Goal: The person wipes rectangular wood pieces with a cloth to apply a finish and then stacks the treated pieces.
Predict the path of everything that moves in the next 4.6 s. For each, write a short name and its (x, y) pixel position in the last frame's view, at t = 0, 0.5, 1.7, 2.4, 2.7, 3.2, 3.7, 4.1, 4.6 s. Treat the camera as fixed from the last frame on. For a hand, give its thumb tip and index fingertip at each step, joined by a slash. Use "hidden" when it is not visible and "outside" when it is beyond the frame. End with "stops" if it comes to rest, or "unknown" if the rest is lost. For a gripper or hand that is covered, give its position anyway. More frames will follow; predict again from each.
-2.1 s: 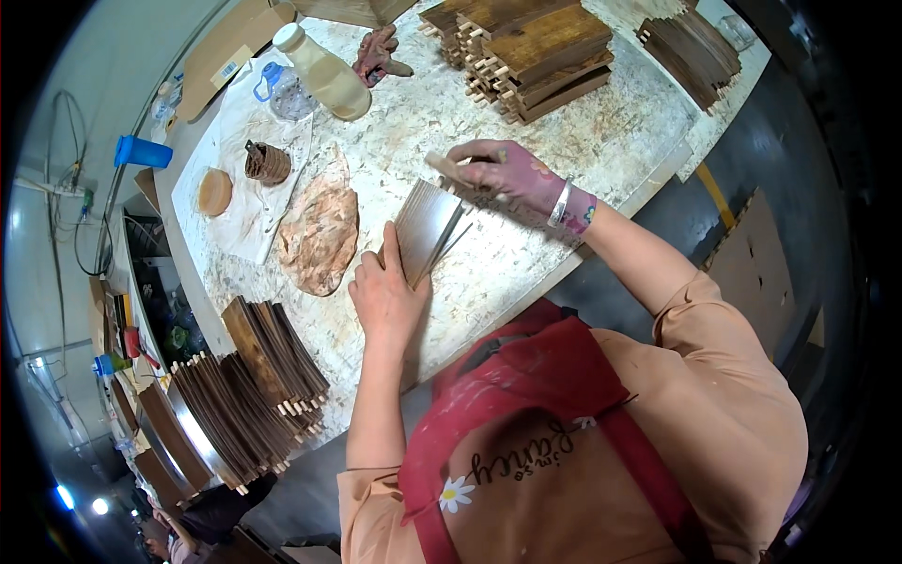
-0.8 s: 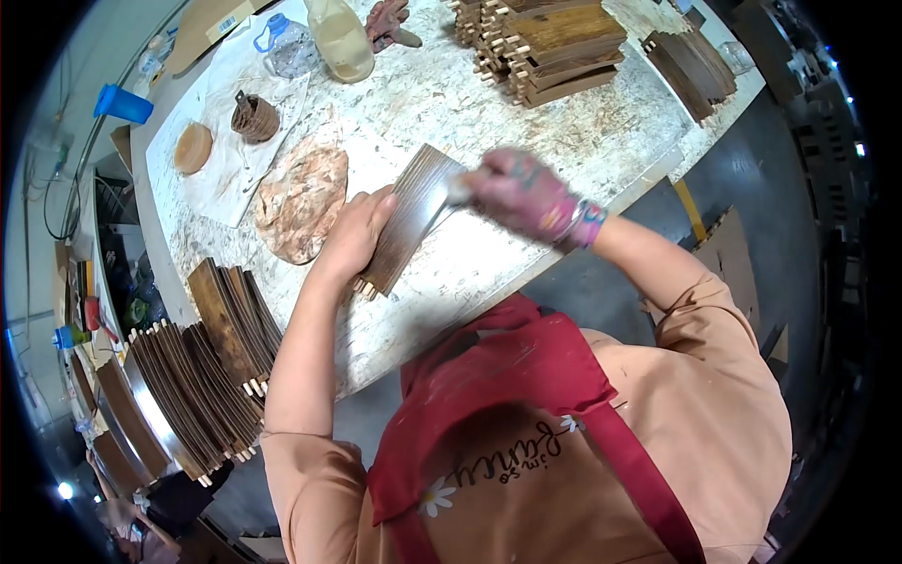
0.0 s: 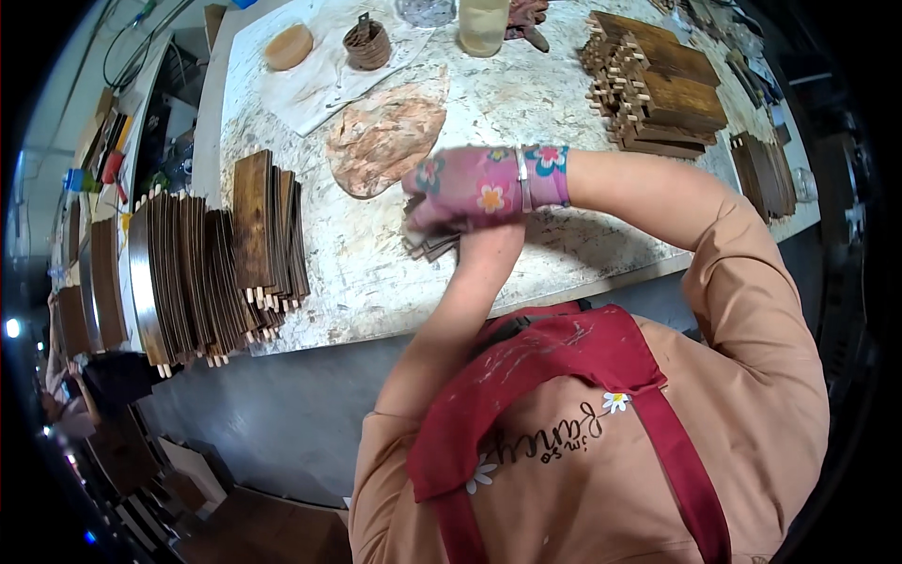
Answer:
sanding sponge block: (417, 226) (564, 82) hidden (402, 209) (456, 124) (565, 152) (562, 210) (439, 253) (544, 159)
brown wooden slat with dowels: (458, 226) (497, 165) (457, 209) (455, 223) (464, 197) (266, 208) (253, 217) stops
left hand: (515, 200)/(516, 166) (493, 193)/(488, 155) (496, 222)/(506, 198) (504, 222)/(508, 192) (496, 216)/(491, 171) (303, 199)/(272, 178) (484, 216)/(474, 168) (472, 180)/(475, 164) (520, 219)/(515, 178)
right hand: (431, 232)/(426, 205) (578, 97)/(566, 73) (424, 204)/(416, 188) (398, 210)/(412, 190) (471, 135)/(455, 111) (572, 157)/(564, 140) (560, 218)/(555, 196) (467, 269)/(447, 256) (565, 188)/(549, 157)

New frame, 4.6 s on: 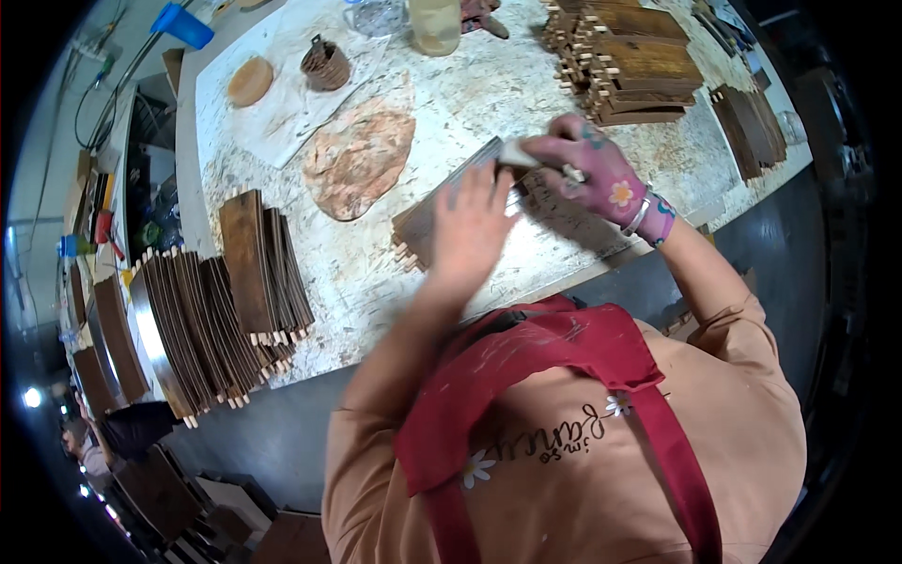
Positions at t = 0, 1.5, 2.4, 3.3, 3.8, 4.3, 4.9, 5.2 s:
sanding sponge block: (519, 154) (514, 184) hidden (541, 90) (546, 145) (539, 160) (534, 167) (516, 145)
brown wooden slat with dowels: (454, 202) (456, 197) (437, 216) (274, 232) (243, 271) (239, 280) (230, 286) (230, 286)
brown wooden slat with dowels: hidden hidden hidden (446, 202) (446, 202) (446, 202) (446, 202) (461, 190)
stack of short wooden slats: (271, 271) (271, 271) (271, 271) (271, 271) (271, 271) (272, 278) (257, 284) (262, 287)
left hand: (508, 215)/(496, 175) (470, 223)/(440, 169) (488, 221)/(490, 186) (312, 221)/(270, 200) (255, 247)/(210, 242) (273, 249)/(257, 229) (331, 271)/(323, 226) (460, 225)/(426, 178)
right hand: (545, 180)/(524, 151) (522, 198)/(519, 168) (476, 169)/(461, 163) (552, 105)/(544, 82) (562, 157)/(552, 136) (554, 168)/(544, 148) (548, 175)/(538, 158) (527, 150)/(522, 141)

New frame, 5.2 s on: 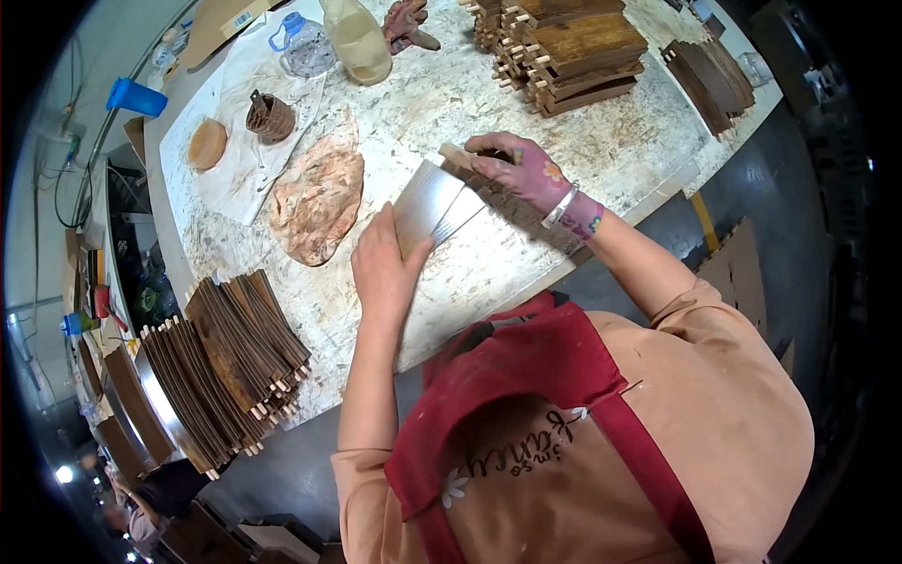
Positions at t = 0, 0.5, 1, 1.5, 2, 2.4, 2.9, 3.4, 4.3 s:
sanding sponge block: (461, 158) (497, 227) (442, 242) (384, 266) (398, 151) (504, 158) (459, 156) (506, 216) (360, 249)
brown wooden slat with dowels: (417, 214) (419, 228) (421, 234) (415, 236) (410, 237) (431, 224) (424, 216) (428, 219) (408, 250)
left hand: (426, 246)/(384, 208) (413, 238)/(391, 209) (403, 229)/(402, 204) (476, 228)/(455, 195) (462, 250)/(433, 204) (418, 253)/(408, 219) (426, 253)/(405, 208) (424, 260)/(414, 216) (467, 258)/(459, 239)
right hand: (471, 162)/(468, 152) (504, 240)/(493, 210) (467, 251)/(443, 239) (418, 271)/(392, 261) (410, 167)/(393, 145) (516, 169)/(510, 151) (459, 160)/(461, 144) (506, 220)/(498, 200) (379, 250)/(358, 244)

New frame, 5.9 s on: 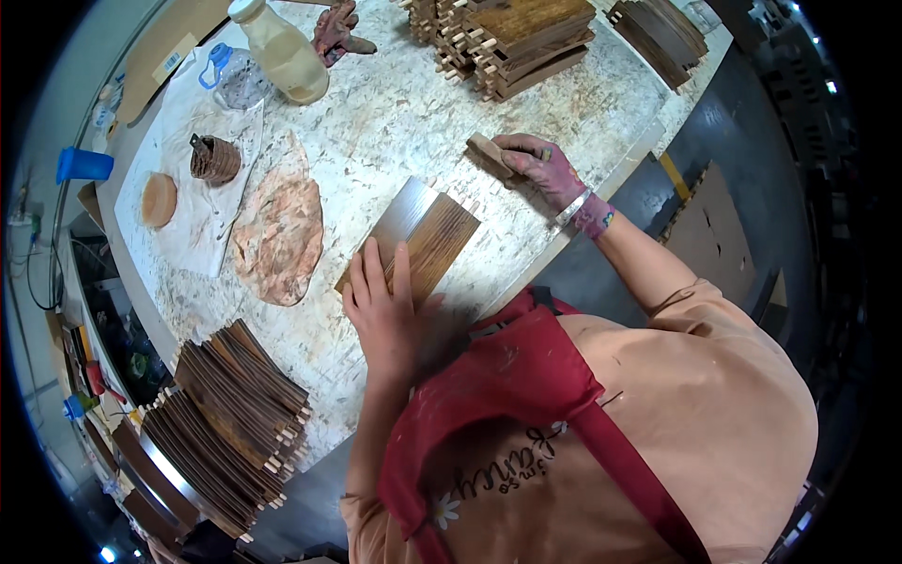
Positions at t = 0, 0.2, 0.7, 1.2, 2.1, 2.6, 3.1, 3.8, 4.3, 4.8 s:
sanding sponge block: (489, 152) (487, 153) (482, 165) (483, 166) (444, 162) stops
brown wooden slat with dowels: (218, 406) (218, 406) (218, 406) (218, 406) (218, 406) (218, 406) (218, 406) (218, 406) (232, 406) (250, 389)
brown wooden slat with dowels: (424, 259) (422, 258) (391, 244) (394, 239) (402, 237) (406, 235) (380, 245) (375, 271) stops
stack of short wooden slats: (249, 393) (249, 393) (249, 393) (249, 393) (249, 393) (249, 393) (249, 393) (249, 393) (252, 388) (269, 371)
left hand: (424, 298)/(405, 251) (427, 296)/(398, 246) (422, 255)/(393, 209) (413, 235)/(390, 186) (408, 201)/(401, 183) (411, 199)/(393, 175) (420, 190)/(382, 169) (336, 441)/(310, 438) (319, 429)/(292, 424) (347, 453)/(315, 456)
right hand: (503, 154)/(492, 145) (503, 155)/(491, 145) (496, 175)/(487, 158) (500, 175)/(488, 164) (450, 178)/(445, 153) (452, 175)/(448, 152) (459, 171)/(453, 149) (285, 262)/(268, 246) (172, 338)/(195, 328) (195, 290)/(214, 302)

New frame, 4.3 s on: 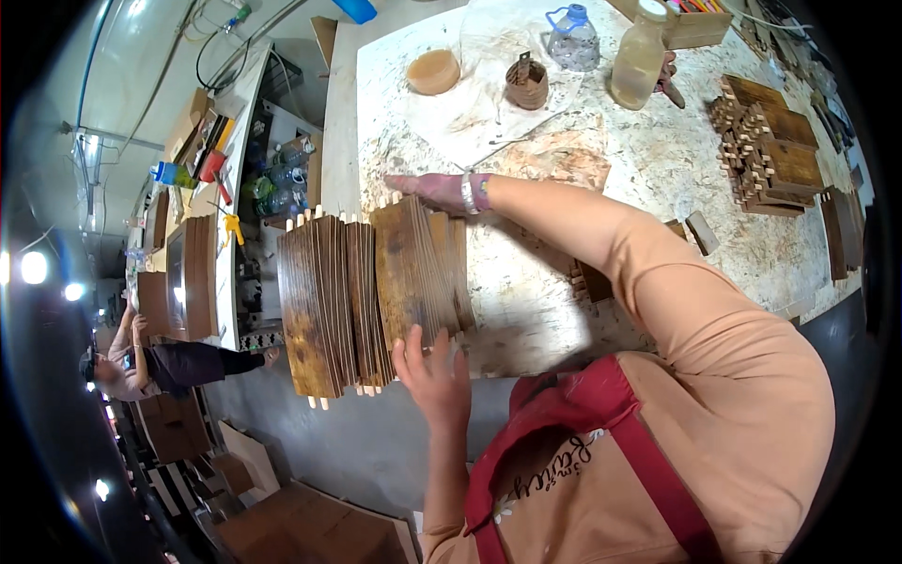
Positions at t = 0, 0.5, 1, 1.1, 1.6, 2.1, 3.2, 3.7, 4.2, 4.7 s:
sanding sponge block: (702, 233) (702, 233) hidden hidden hidden hidden (702, 231) (692, 231) stops
brown wooden slat with dowels: (403, 275) (431, 274) (453, 268) (442, 270) (423, 276) (414, 276) (401, 273) stops
brown wooden slat with dowels: (603, 276) (603, 276) (603, 276) (603, 276) (603, 276) (603, 276) (603, 276) (621, 267) (635, 264) (644, 258)
stack of short wooden slats: (426, 275) (450, 274) (467, 270) (457, 272) (441, 277) (433, 280) stops
left hand: (456, 352)/(442, 331) (462, 390)/(433, 372) (435, 392)/(434, 384) (371, 400)/(377, 388) (326, 294)/(349, 283) (320, 281)/(341, 269) (524, 339)/(528, 325) (651, 241)/(654, 218) (661, 239)/(655, 215) (649, 207)/(644, 196)
right hand: (391, 176)/(398, 189) (447, 159)/(443, 183) (498, 205)/(488, 199) (479, 210)/(470, 204) (455, 248)/(437, 246) (443, 246)/(443, 221) (709, 250)/(720, 214) (674, 266)/(691, 209) (674, 262)/(691, 212) (687, 256)/(701, 209)

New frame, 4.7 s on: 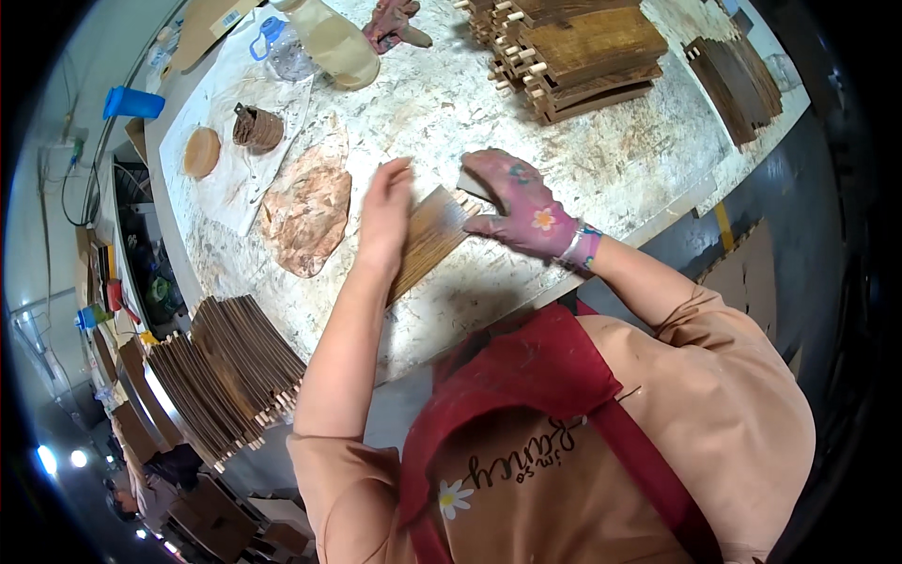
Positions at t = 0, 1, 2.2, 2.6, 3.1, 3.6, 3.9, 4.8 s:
sanding sponge block: (474, 183) (511, 159) (367, 250) (407, 189) (349, 286) (419, 130) (468, 157) (424, 179)
brown wooden slat with dowels: (421, 244) (376, 258) (406, 259) (404, 250) (408, 264) (328, 268) (219, 369) (216, 370)
left hand: (409, 186)/(406, 173) (360, 229)/(369, 212) (451, 249)/(446, 222) (452, 253)/(457, 231) (453, 245)/(454, 215) (356, 283)/(315, 254) (229, 357)/(203, 353) (287, 186)/(282, 183)
right hand: (470, 218)/(471, 155) (527, 170)/(508, 147) (387, 261)/(370, 238) (429, 193)/(403, 189) (369, 275)/(348, 278) (436, 148)/(420, 110) (488, 172)/(476, 137) (439, 179)/(421, 173)

